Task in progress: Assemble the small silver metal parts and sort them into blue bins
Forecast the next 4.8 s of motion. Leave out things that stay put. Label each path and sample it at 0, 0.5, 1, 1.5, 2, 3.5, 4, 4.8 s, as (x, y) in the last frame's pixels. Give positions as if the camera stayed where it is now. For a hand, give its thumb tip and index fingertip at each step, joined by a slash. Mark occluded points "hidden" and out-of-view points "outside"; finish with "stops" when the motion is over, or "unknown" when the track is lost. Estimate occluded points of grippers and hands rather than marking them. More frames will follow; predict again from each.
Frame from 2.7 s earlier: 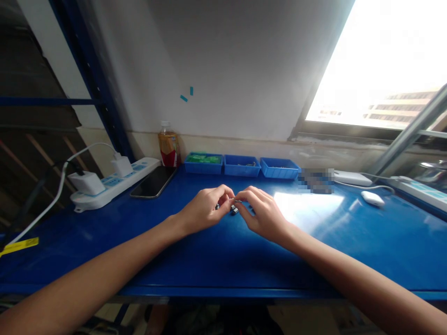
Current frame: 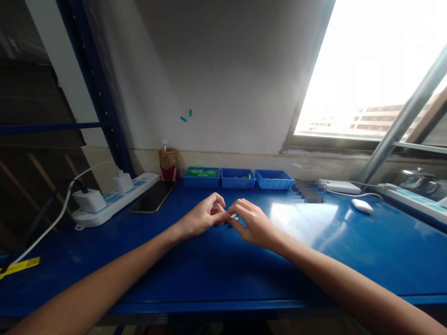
small silver metal part: (228, 216) (228, 209) (260, 169) hidden hidden hidden hidden hidden
small silver metal part: hidden hidden hidden (220, 217) (229, 207) hidden hidden hidden
left hand: (232, 213)/(224, 207) (230, 210)/(229, 210) (223, 214)/(222, 212) (221, 219)/(222, 219) (231, 210)/(229, 205) (220, 217)/(224, 211) (239, 205)/(231, 204) (239, 204)/(238, 208)
right hand: (230, 219)/(228, 219) (231, 212)/(231, 209) (261, 175)/(261, 174) (239, 207)/(238, 200) (234, 210)/(231, 210) (269, 168)/(270, 167) (242, 210)/(240, 209) (241, 209)/(240, 203)

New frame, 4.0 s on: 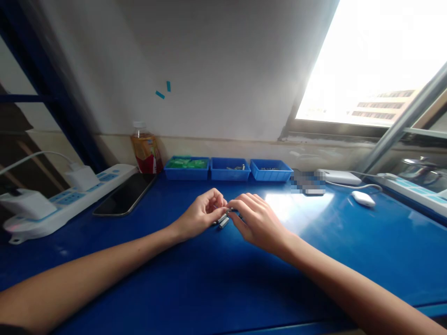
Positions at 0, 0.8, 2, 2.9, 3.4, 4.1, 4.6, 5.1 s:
small silver metal part: hidden hidden hidden hidden (216, 216) (225, 214) (229, 214) (223, 204)
left hand: (228, 207)/(219, 206) (228, 207)/(227, 210) (218, 188)/(210, 189) (218, 190)/(218, 201) (217, 215)/(215, 218) (228, 214)/(223, 225) (225, 224)/(228, 212) (222, 201)/(221, 213)
right hand: (232, 214)/(230, 212) (231, 213)/(230, 205) (218, 195)/(218, 194) (224, 190)/(223, 191) (256, 164)/(251, 161) (228, 214)/(224, 212) (233, 214)/(233, 223) (229, 208)/(225, 205)

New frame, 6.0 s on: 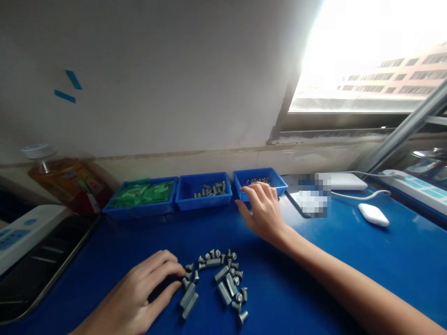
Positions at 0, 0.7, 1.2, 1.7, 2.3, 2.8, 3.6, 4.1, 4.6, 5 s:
small silver metal part: (185, 282) (187, 275) (187, 298) (186, 313) hidden hidden hidden hidden hidden hidden
small silver metal part: hidden hidden hidden hidden hidden (179, 295) (174, 307) (175, 311) (227, 217) hidden
left hand: (177, 284)/(187, 275) (175, 295)/(192, 287) (180, 314)/(179, 311) outside/(188, 330) (163, 319)/(182, 307) (176, 307)/(177, 301) (164, 313)/(174, 285) (168, 318)/(177, 304) outside/(190, 304) (173, 325)/(177, 308)
right hand: (240, 202)/(241, 192) (189, 308)/(190, 292) (182, 321)/(186, 310) (184, 330)/outside (197, 301)/(198, 297) (216, 254)/(220, 237) (181, 312)/(187, 309) (178, 314)/(179, 293) (226, 223)/(229, 217) (206, 277)/(207, 258)

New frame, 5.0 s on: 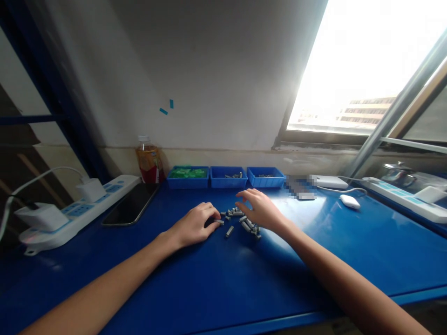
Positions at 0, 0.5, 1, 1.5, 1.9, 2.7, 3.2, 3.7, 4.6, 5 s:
silver metal sleeve: (219, 222) (224, 212) (224, 208) (237, 180) hidden hidden hidden hidden hidden hidden
small silver metal part: hidden hidden hidden (216, 212) (219, 209) (220, 208) (254, 167) hidden hidden hidden
silver metal sleeve: (229, 232) (229, 232) (229, 232) (229, 232) (229, 232) (229, 232) (225, 221) (221, 210) stops
left hand: (222, 224)/(221, 221) (224, 217)/(226, 213) (222, 215)/(226, 213) (221, 218)/(221, 211) (219, 212)/(219, 211) (220, 206)/(220, 208) (234, 232)/(227, 224) (223, 208)/(221, 220) (228, 214)/(226, 204) (224, 210)/(224, 212)
right hand: (238, 205)/(237, 200) (226, 214)/(226, 216) (227, 209)/(229, 211) (234, 188)/(235, 183) (222, 217)/(220, 210) (222, 210)/(220, 204) (254, 171)/(255, 168) (226, 220)/(223, 213) (229, 211)/(230, 214) (227, 214)/(227, 210)

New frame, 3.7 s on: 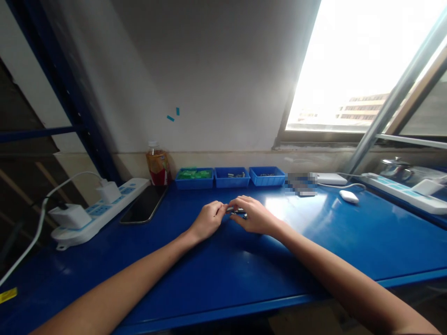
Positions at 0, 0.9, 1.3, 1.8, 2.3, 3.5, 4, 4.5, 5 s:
silver metal sleeve: (226, 207) (230, 205) (229, 206) (237, 175) hidden hidden hidden hidden hidden
small silver metal part: hidden hidden hidden hidden (228, 207) (233, 206) (232, 208) (230, 205) (237, 196)
left hand: (228, 204)/(227, 216) (233, 209)/(231, 201) (229, 205)/(229, 208) (236, 219)/(236, 212) (231, 209)/(230, 210) unknown
right hand: (231, 215)/(228, 209) (233, 206)/(234, 209) (231, 209)/(232, 206) (239, 176)/(241, 174) (233, 211)/(231, 206) (233, 204)/(239, 211) (232, 207)/(238, 213) (231, 204)/(240, 215) (241, 192)/(241, 206)

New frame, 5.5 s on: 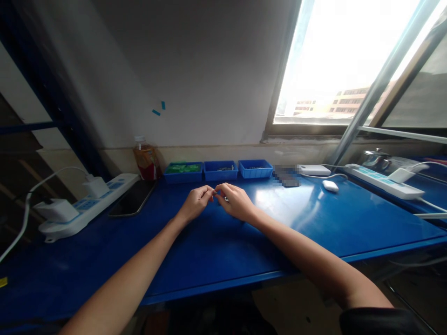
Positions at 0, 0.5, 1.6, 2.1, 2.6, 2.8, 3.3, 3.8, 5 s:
small silver metal part: hidden hidden (219, 194) (216, 194) (238, 181) hidden hidden hidden hidden
small silver metal part: hidden hidden hidden hidden hidden (217, 201) (217, 192) (216, 191) hidden
left hand: (213, 189)/(213, 200) (223, 206)/(223, 204) (220, 198)/(219, 195) (216, 190)/(217, 202) (219, 203)/(221, 200) (219, 203)/(219, 203) (216, 193)/(217, 193) (216, 191)/(217, 199) (217, 193)/(216, 185)
right hand: (216, 197)/(214, 194) (247, 173)/(250, 166) (219, 193)/(223, 202) (217, 195)/(218, 195) (239, 182)/(242, 180) (224, 193)/(223, 190) (219, 195)/(219, 198) (219, 197)/(217, 192) (218, 197)/(216, 194)

